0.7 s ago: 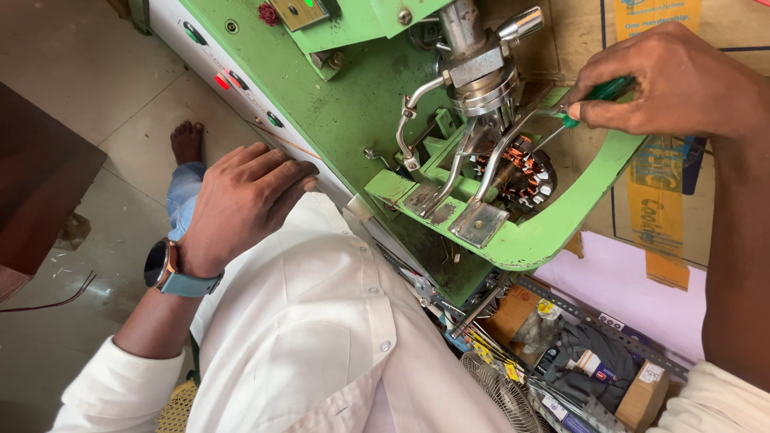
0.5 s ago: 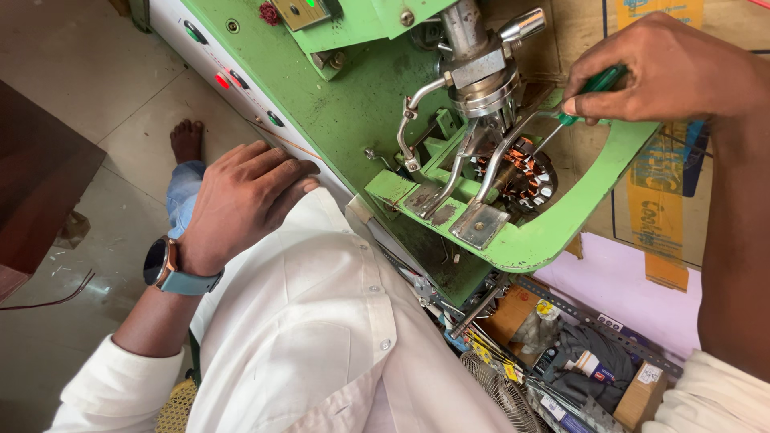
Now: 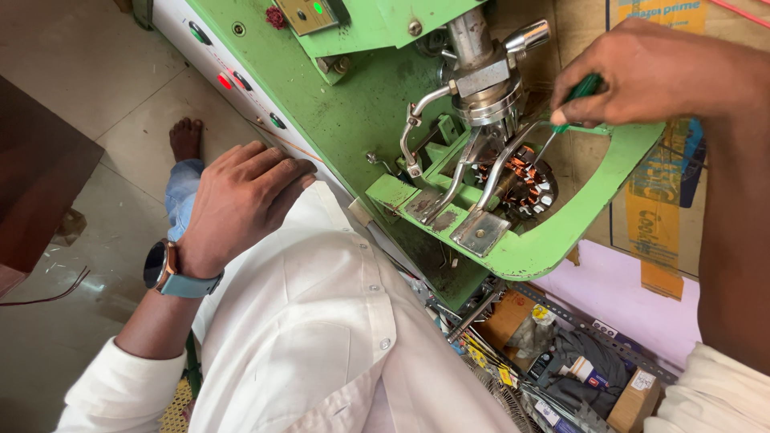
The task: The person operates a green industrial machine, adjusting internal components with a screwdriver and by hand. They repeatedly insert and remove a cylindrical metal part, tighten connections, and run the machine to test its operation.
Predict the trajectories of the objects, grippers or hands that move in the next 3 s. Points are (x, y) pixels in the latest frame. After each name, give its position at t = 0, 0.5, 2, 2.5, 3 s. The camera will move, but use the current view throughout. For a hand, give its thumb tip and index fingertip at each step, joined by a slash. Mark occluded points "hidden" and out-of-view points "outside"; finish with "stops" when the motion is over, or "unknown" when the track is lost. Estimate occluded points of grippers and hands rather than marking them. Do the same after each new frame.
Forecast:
green-handled screwdriver: (561, 124) hidden (571, 182) (570, 186) (587, 166)
left hand: (310, 183)/(305, 173) (309, 182)/(308, 168) (328, 207)/(324, 193) (327, 205)/(324, 192) (323, 203)/(321, 191)
right hand: (566, 120)/(566, 106) (539, 166)/(551, 160) (609, 204)/(578, 185) (584, 203)/(576, 179) (600, 178)/(589, 155)

